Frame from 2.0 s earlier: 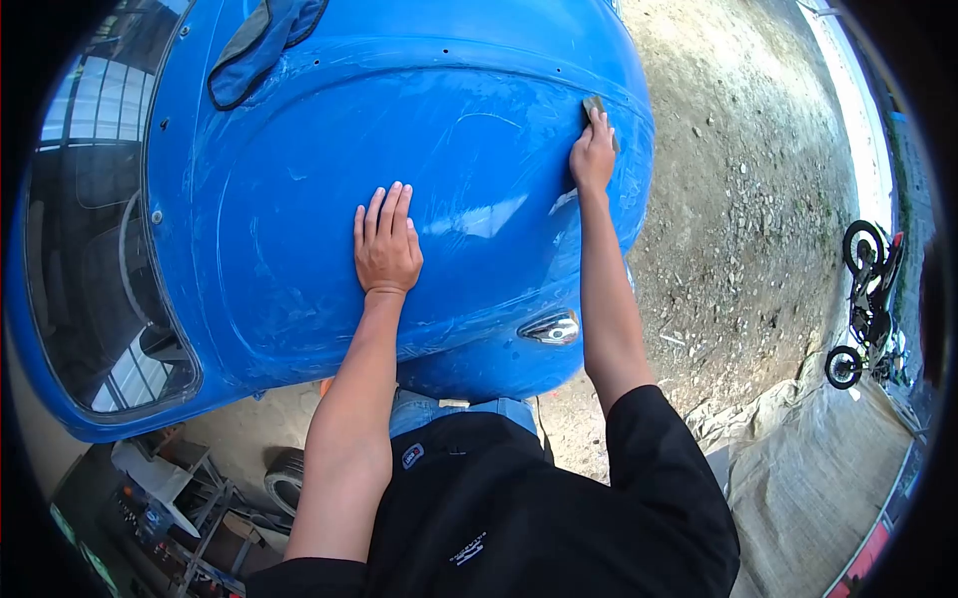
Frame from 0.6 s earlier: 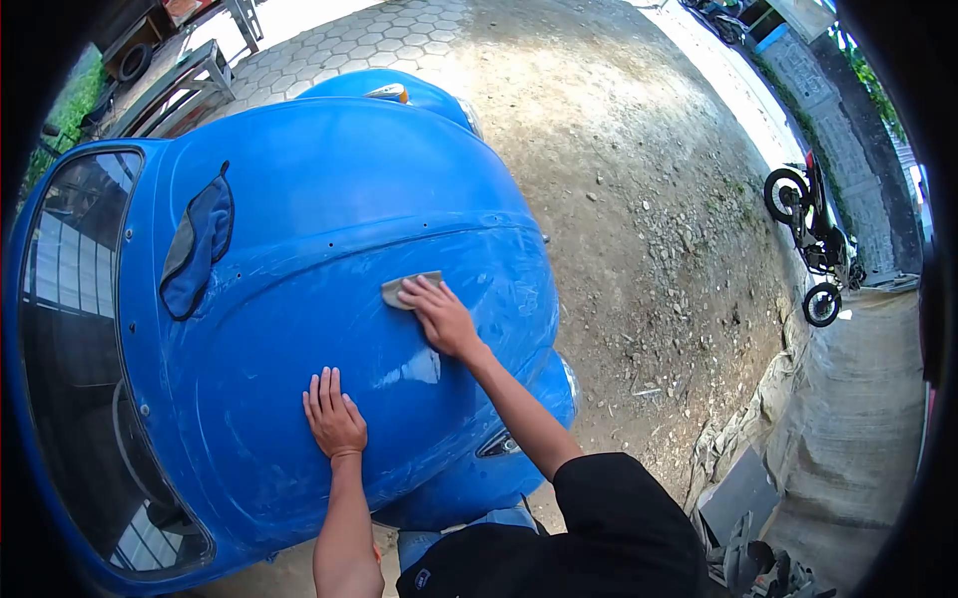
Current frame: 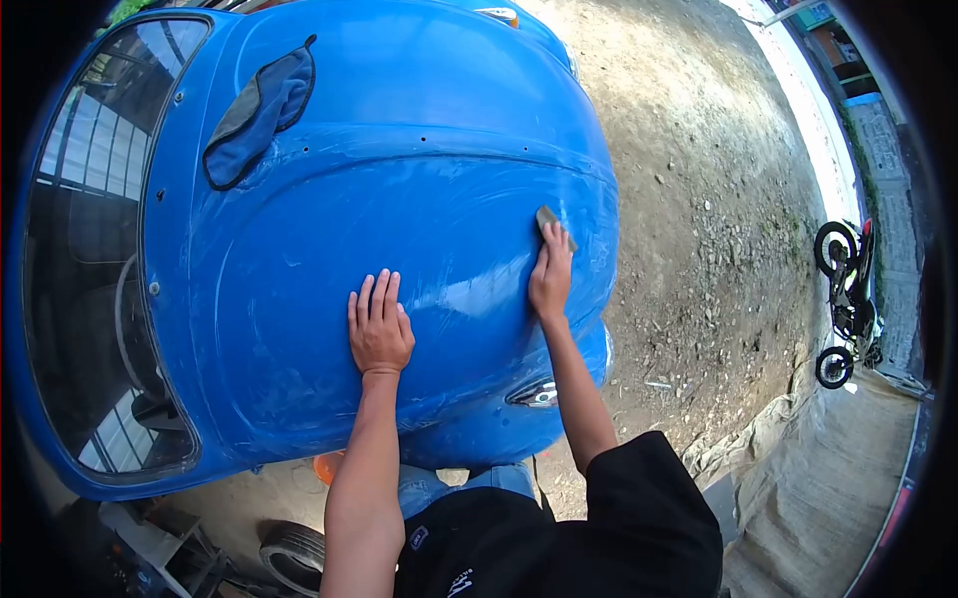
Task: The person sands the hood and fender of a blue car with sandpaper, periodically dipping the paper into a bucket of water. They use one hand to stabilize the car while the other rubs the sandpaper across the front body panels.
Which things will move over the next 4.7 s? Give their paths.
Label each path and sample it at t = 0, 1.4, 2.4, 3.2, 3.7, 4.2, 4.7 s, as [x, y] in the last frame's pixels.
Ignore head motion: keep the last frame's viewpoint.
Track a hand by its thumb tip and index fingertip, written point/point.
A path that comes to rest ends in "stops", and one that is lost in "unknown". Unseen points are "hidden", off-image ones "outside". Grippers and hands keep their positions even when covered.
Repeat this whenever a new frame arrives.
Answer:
folded gray sandpaper: [552, 226] [569, 313] [407, 411] [361, 417] [360, 448] [349, 437] [268, 441]
left hand: [396, 305]/[394, 273] [396, 303]/[395, 273] [230, 439]/[218, 424] [231, 430]/[216, 412] stops
right hand: [540, 253]/[542, 230] [557, 336]/[561, 319] [411, 434]/[402, 414] [374, 440]/[362, 421] [372, 458]/[347, 447] [360, 447]/[333, 437] [282, 449]/[261, 432]

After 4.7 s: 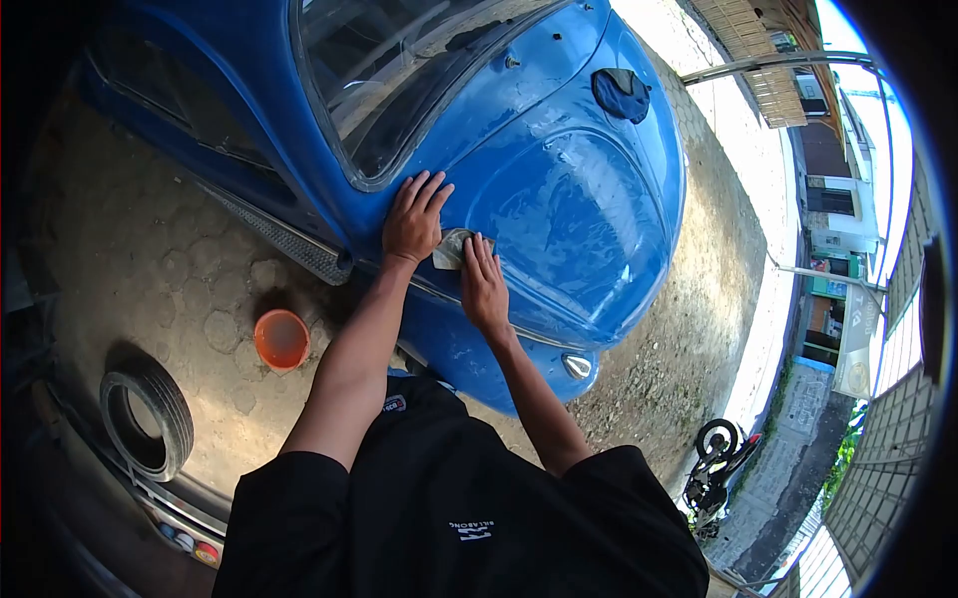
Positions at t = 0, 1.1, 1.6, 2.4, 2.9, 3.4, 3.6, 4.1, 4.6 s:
folded gray sandpaper: [458, 250] [543, 234] [537, 254] [442, 417] [365, 489] [308, 465] [322, 455] [271, 379] [282, 339]
left hand: [437, 203]/[451, 182] [439, 206]/[453, 183] [443, 209]/[455, 188] [445, 415]/[448, 396] [363, 485]/[359, 475] [257, 456]/[254, 450] [192, 441]/[192, 442] [175, 405]/[177, 405] [183, 519]/[185, 524]
right hand: [466, 266]/[468, 237] [520, 234]/[548, 223] [526, 274]/[533, 256] [448, 434]/[467, 417] [390, 492]/[387, 480] [323, 467]/[320, 460] [328, 455]/[327, 451] [273, 379]/[274, 374] [280, 343]/[280, 335]

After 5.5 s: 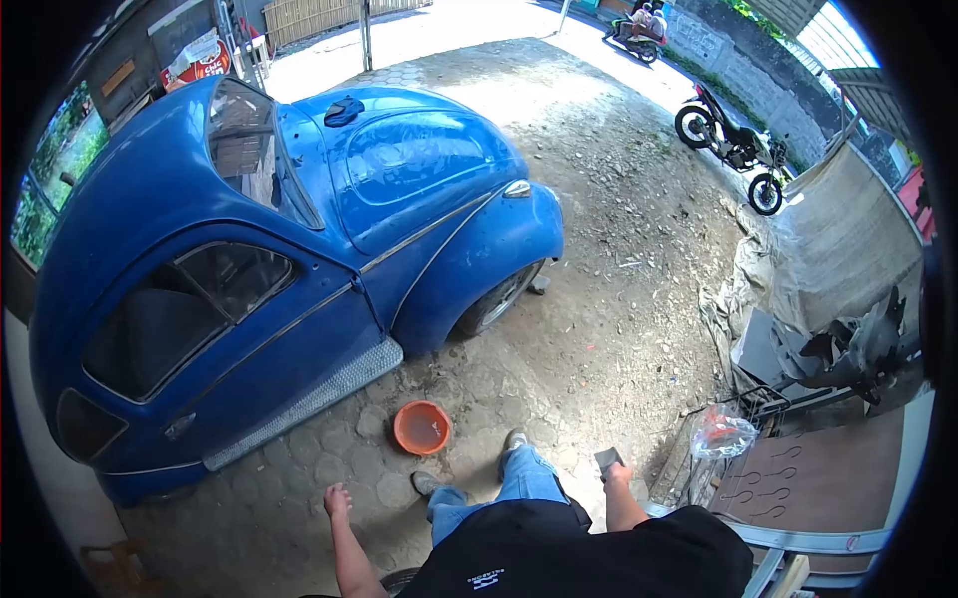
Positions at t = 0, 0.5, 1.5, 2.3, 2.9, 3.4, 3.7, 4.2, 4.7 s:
folded gray sandpaper: [608, 460] [619, 468] [615, 366] [493, 150] [493, 132] [491, 133] [484, 124] [487, 123] [479, 115]
left hand: [342, 485]/[344, 485] [458, 494]/[456, 494] [453, 363]/[455, 369] [445, 161]/[442, 158] [468, 146]/[465, 137] [469, 147]/[466, 139] unknown
right hand: [612, 463]/[614, 459] [626, 471]/[625, 469] [613, 361]/[616, 364] [497, 161]/[492, 146] [488, 137]/[492, 133] [490, 139]/[487, 134] [485, 129]/[481, 126] [484, 123]/[485, 122] [477, 121]/[474, 119]

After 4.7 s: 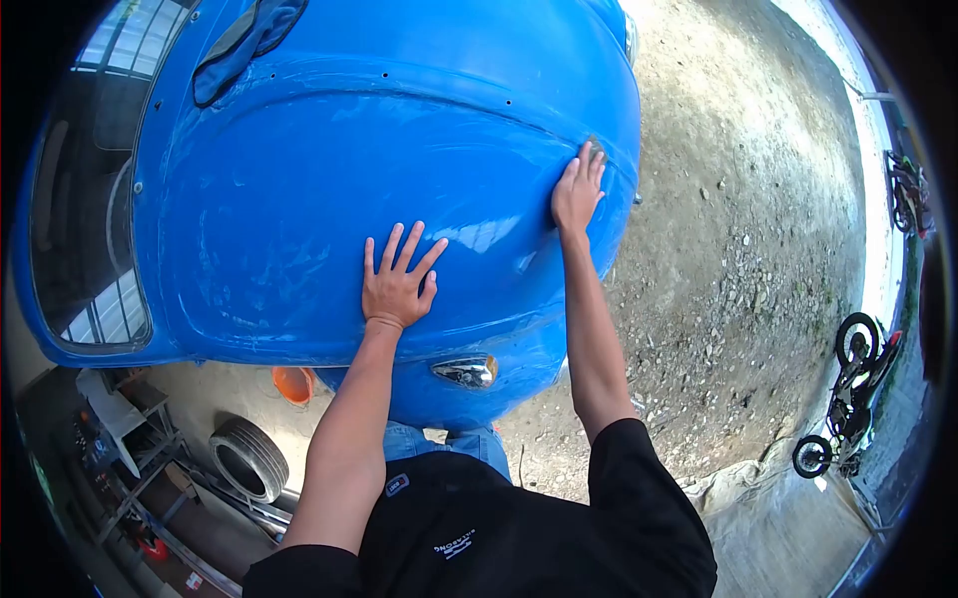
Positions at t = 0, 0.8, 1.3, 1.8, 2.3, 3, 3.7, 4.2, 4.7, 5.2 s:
folded gray sandpaper: [591, 154] [479, 134] [510, 114] [456, 346] [413, 335] [403, 162] [417, 108] [393, 98] [372, 111] [375, 172]
left hand: [428, 273]/[446, 242] [429, 272]/[445, 240] [431, 273]/[445, 240] [430, 276]/[442, 242] [314, 251]/[311, 215] stops
right hand: [565, 172]/[575, 152] [468, 154]/[471, 127] [475, 134]/[479, 105] [433, 357]/[447, 329] [386, 346]/[402, 316] [379, 180]/[389, 145] [402, 128]/[401, 105] [383, 122]/[377, 101] [359, 138]/[362, 109] [353, 210]/[360, 170]

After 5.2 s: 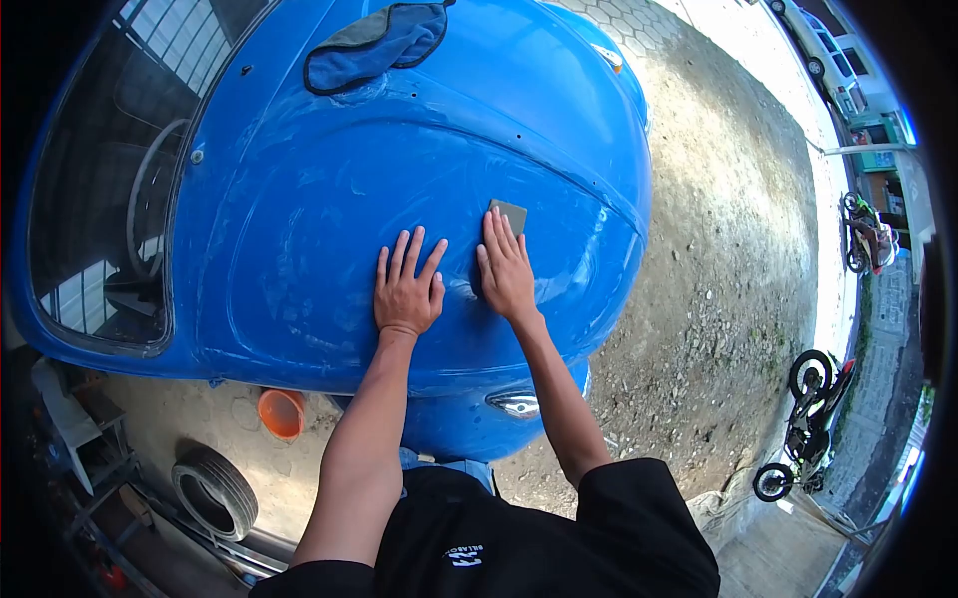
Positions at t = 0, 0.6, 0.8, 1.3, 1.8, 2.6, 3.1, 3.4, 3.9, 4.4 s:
folded gray sandpaper: [507, 220] [510, 238] [529, 181] [552, 172] [533, 216] [544, 213] [526, 275] [468, 380] [455, 382] [476, 347]
right hand: [481, 248]/[490, 214] [481, 264]/[493, 230] [497, 206]/[514, 178] [520, 189]/[536, 165] [506, 242]/[518, 212] [518, 233]/[531, 207] [493, 296]/[509, 267] [442, 397]/[455, 368] [428, 399]/[441, 371] [448, 369]/[464, 339]

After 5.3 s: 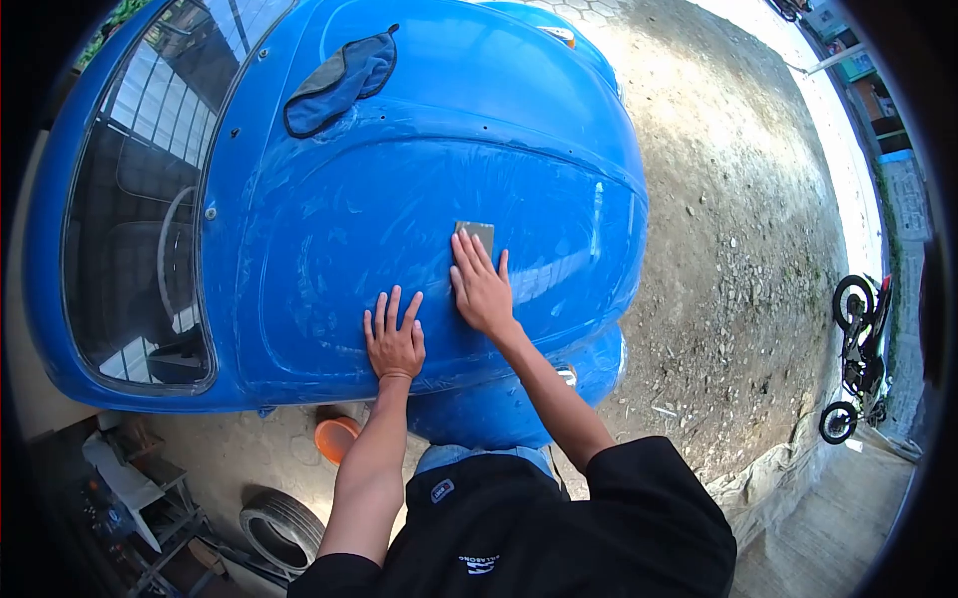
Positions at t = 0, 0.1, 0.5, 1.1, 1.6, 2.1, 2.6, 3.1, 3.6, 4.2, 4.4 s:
folded gray sandpaper: [474, 242] [475, 172] [469, 333] [457, 287] [442, 201] [437, 168] [442, 315] [435, 357] [411, 255] [382, 224] [395, 307]
left hand: [414, 322]/[417, 292] [414, 322]/[417, 293] [414, 325]/[420, 294] [414, 323]/[419, 294] [413, 322]/[419, 292] [412, 320]/[412, 289] [400, 322]/[398, 295] [339, 311]/[333, 282] stops
right hand: [454, 272]/[456, 239] [453, 202]/[459, 172] [449, 354]/[450, 322] [437, 310]/[438, 279] [427, 233]/[430, 202] [419, 201]/[423, 171] [426, 341]/[426, 309] [419, 379]/[419, 349] [396, 285]/[398, 253] [374, 256]/[375, 223] [386, 331]/[383, 297]

